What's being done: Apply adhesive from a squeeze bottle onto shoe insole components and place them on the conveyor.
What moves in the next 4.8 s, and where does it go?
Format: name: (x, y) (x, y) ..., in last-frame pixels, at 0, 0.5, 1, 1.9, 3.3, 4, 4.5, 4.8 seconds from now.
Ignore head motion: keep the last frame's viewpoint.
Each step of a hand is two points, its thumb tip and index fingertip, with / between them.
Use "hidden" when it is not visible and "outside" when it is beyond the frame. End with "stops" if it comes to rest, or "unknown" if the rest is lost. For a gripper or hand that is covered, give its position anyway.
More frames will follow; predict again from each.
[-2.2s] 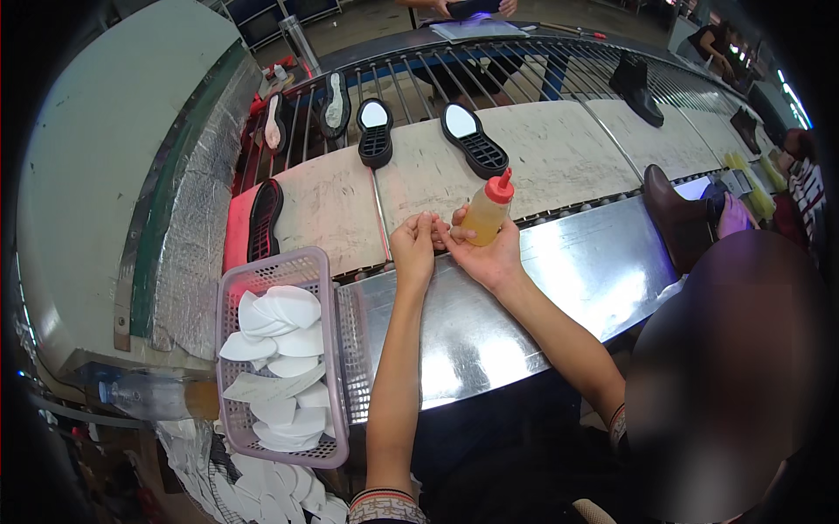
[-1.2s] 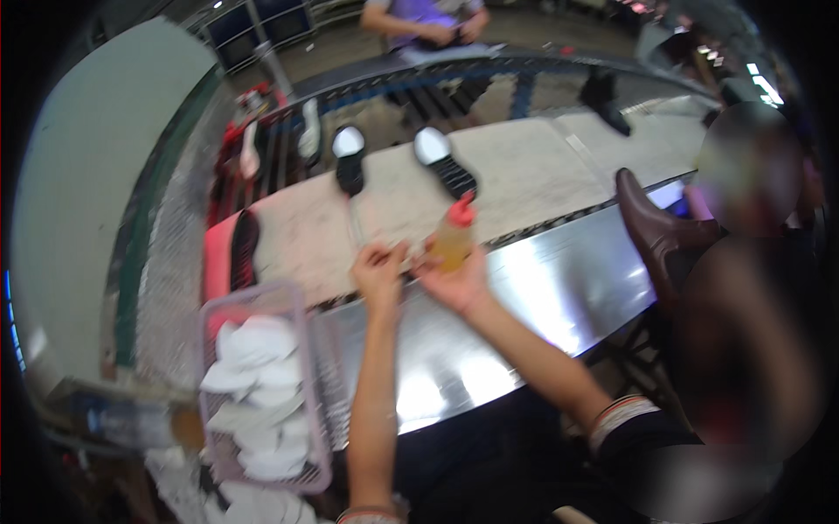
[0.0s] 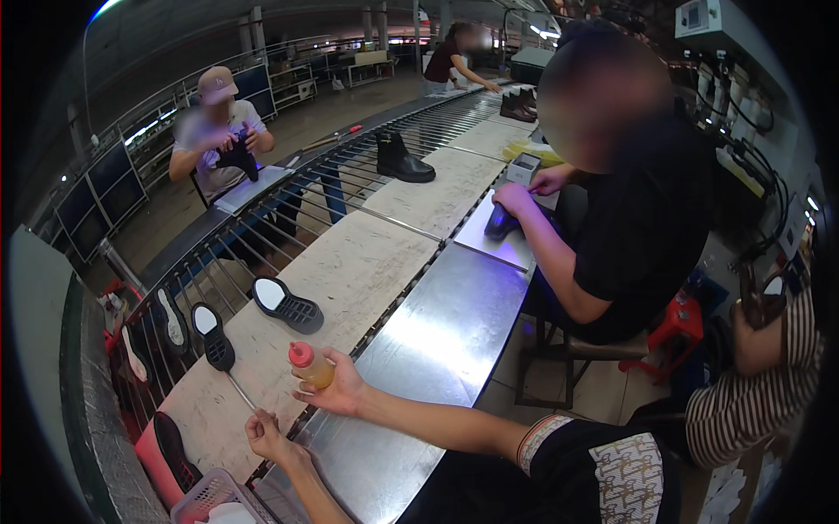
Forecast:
glue squeeze bottle with red cap: (311, 367) (306, 368) (303, 369) (302, 371) (298, 374) (334, 380) (323, 377) (321, 378)
left hand: (255, 409)/(260, 416) (246, 412)/(257, 414) (250, 410)/(258, 423) (271, 409)/(266, 400) (257, 414)/(269, 415) (265, 395)/(274, 395) (257, 397)/(257, 404) (245, 400)/(244, 417)
right hand: (319, 350)/(295, 359) (314, 352)/(296, 359) (313, 351)/(296, 360) (314, 355)/(290, 366) (309, 358)/(288, 367) (339, 367)/(331, 382) (331, 364)/(321, 379) (332, 364)/(318, 379)

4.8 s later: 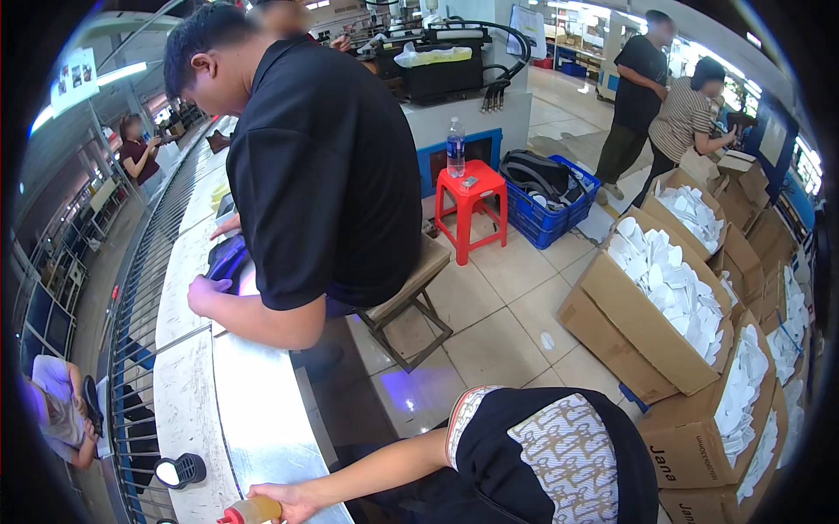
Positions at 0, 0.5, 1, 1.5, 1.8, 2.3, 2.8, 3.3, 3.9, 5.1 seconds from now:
glue squeeze bottle with red cap: (253, 511) (255, 513) (256, 513) (245, 521) (216, 505) (224, 517) outside stops
right hand: (246, 495)/(252, 513) (250, 498)/(257, 515) (250, 499)/(257, 514) (232, 491)/(233, 509) (220, 505)/(222, 522) (227, 511)/outside (228, 518)/outside stops

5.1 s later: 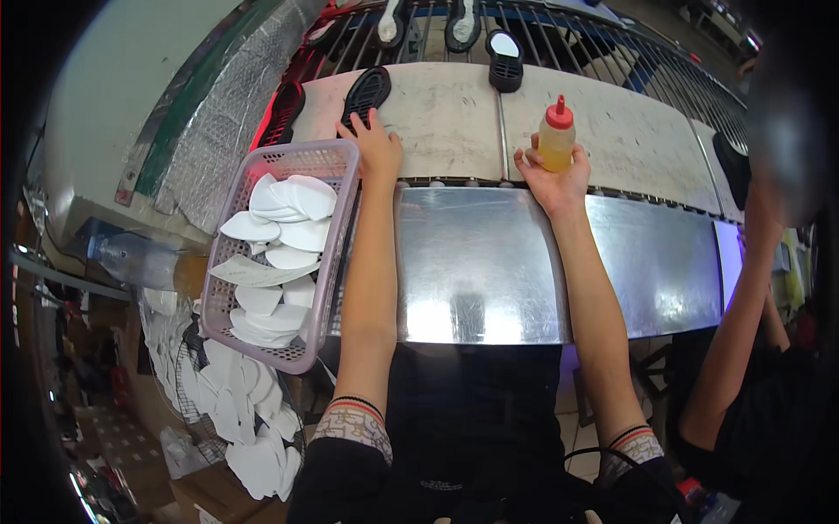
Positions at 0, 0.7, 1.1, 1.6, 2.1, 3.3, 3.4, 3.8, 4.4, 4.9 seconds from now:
glue squeeze bottle with red cap: (556, 138) (549, 136) (536, 142) (538, 132) (507, 169) (521, 147) (534, 139) (570, 130) (581, 132) (567, 135)
black rubber shoe sole: (364, 101) (476, 162) (484, 208) (478, 230) (477, 239) (478, 239) (473, 239) stops
left hand: (392, 131)/(378, 111) (482, 204)/(470, 156) (494, 287)/(482, 221) (483, 284)/(477, 258) (481, 288)/(478, 267) (480, 285)/(477, 266) (479, 284)/(476, 265) (468, 275)/(471, 262) (411, 294)/(421, 272) (302, 200)/(274, 189)
right hand: (566, 142)/(540, 130) (563, 140)/(539, 129) (554, 142)/(532, 133) (560, 119)/(541, 120) (518, 138)/(522, 127) (547, 118)/(543, 123) (569, 121)/(556, 129) (578, 137)/(555, 122) (579, 135)/(563, 124) (567, 136)/(546, 131)

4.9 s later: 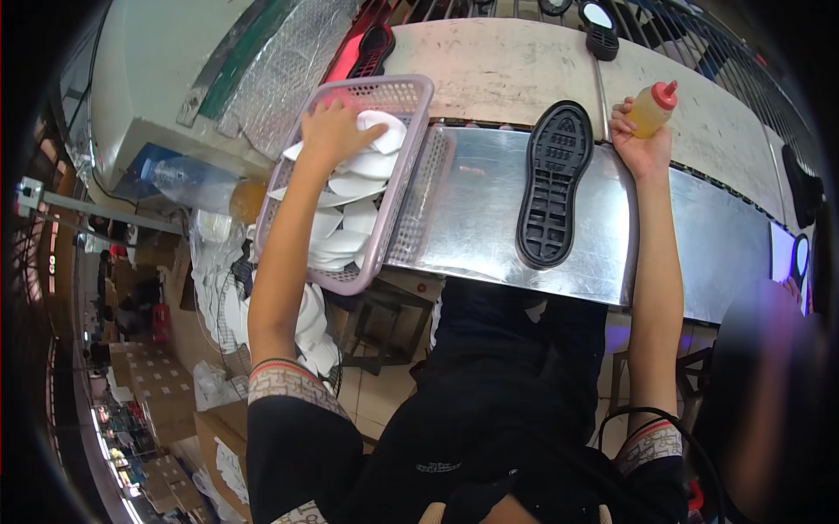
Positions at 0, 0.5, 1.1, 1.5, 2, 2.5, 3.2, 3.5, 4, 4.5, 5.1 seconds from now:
glue squeeze bottle with red cap: (652, 109) (657, 107) (675, 101) (668, 96) (681, 109) (656, 96) (656, 101) (655, 101) (653, 102) (657, 102) (662, 105)
long off-white insole board: (330, 196) (330, 196) (330, 196) (330, 196) (330, 196) (330, 196) (330, 196) (330, 196) (345, 205) (350, 166) (353, 154)
left hand: (382, 127)/(352, 115) (393, 120)/(380, 112) (680, 474)/(687, 453) (687, 523)/(714, 496) unknown
right hand: (651, 109)/(631, 100) (656, 108)/(638, 99) (674, 102)/(658, 94) (666, 96)/(649, 91) (656, 99)/(646, 93) (657, 97)/(641, 96) (657, 104)/(637, 96) (654, 105)/(636, 95) (653, 107)/(634, 95) (654, 107)/(636, 97) (659, 107)/(642, 99)

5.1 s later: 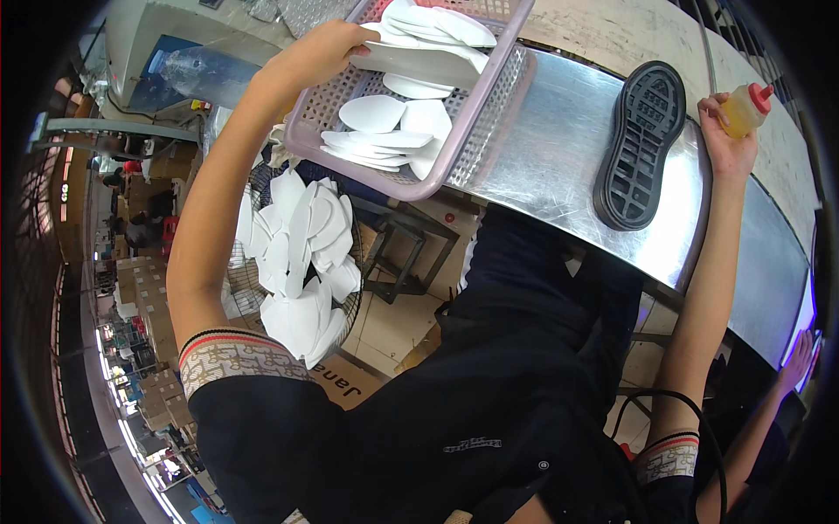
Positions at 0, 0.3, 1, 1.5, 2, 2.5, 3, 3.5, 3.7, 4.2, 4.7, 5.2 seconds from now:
glue squeeze bottle with red cap: (745, 110) (741, 104) (733, 98) (733, 97) (730, 96) (723, 100) (719, 94) (719, 93) (718, 92) (721, 92) (719, 91) (726, 103)
lilac plastic basket of white pads: (409, 79) (409, 79) (493, 69) (509, 71) (523, 100) (521, 106) (537, 76) (537, 76) (537, 76) (537, 76) (537, 76) (531, 64)
long off-white insole board: (414, 62) (413, 55) (507, 42) (529, 45) (566, 67) (570, 79) (577, 78) (577, 78) (577, 78) (577, 78) (577, 78) (545, 48)
white forefoot pad: hidden hidden hidden hidden hidden hidden (542, 63) (544, 67) (550, 47) outside outside outside
left hand: (359, 50)/(373, 42) (371, 42)/(382, 31) (437, 34)/(436, 29) (452, 29)/(453, 17) (496, 35)/(492, 21) (498, 49)/(496, 34) (537, 72)/(544, 70) (523, 80)/(539, 62) (528, 54)/(531, 44) outside (595, 65)/(619, 40) (560, 67)/(557, 58)
right hand: (741, 110)/(726, 95) (738, 109)/(723, 92) (733, 108)/(712, 86) (733, 108)/(713, 83) (736, 106)/(717, 83) (743, 102)/(722, 81) (727, 100)/(705, 80) (728, 100)/(705, 79) (728, 98)/(704, 78) (731, 101)/(706, 79) (730, 99)/(705, 79) (734, 107)/(709, 86)

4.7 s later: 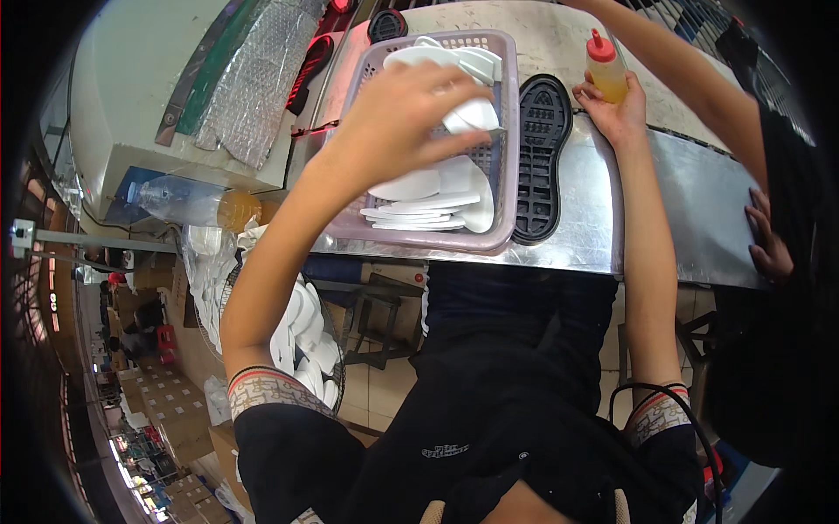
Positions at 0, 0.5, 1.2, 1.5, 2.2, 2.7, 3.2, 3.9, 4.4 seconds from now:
glue squeeze bottle with red cap: (606, 68) (615, 76) (635, 84) (548, 58) (550, 50) (524, 41) (518, 43) (510, 44) (501, 41)
lilac plastic basket of white pads: (422, 140) (416, 132) (415, 130) (412, 131) (407, 128) (402, 103) (399, 96) (407, 95) (408, 89)
long off-white insole board: (443, 140) (424, 114) (420, 113) (413, 114) (413, 109) (412, 95) (415, 91) (427, 87) (431, 73)
left hand: (459, 116)/(472, 84) (445, 123)/(443, 115) (447, 119)/(449, 102) (465, 125)/(442, 113) (476, 126)/(444, 109) (463, 117)/(437, 90) (433, 108)/(448, 71) (419, 90)/(424, 68) (435, 78)/(442, 59)
right hand: (618, 69)/(590, 64) (624, 75)/(594, 68) (632, 67)/(603, 70) (554, 33)/(523, 45) (551, 37)/(518, 47) (530, 25)/(494, 39) (527, 27)/(492, 37) (528, 23)/(488, 30) (519, 18)/(480, 21)

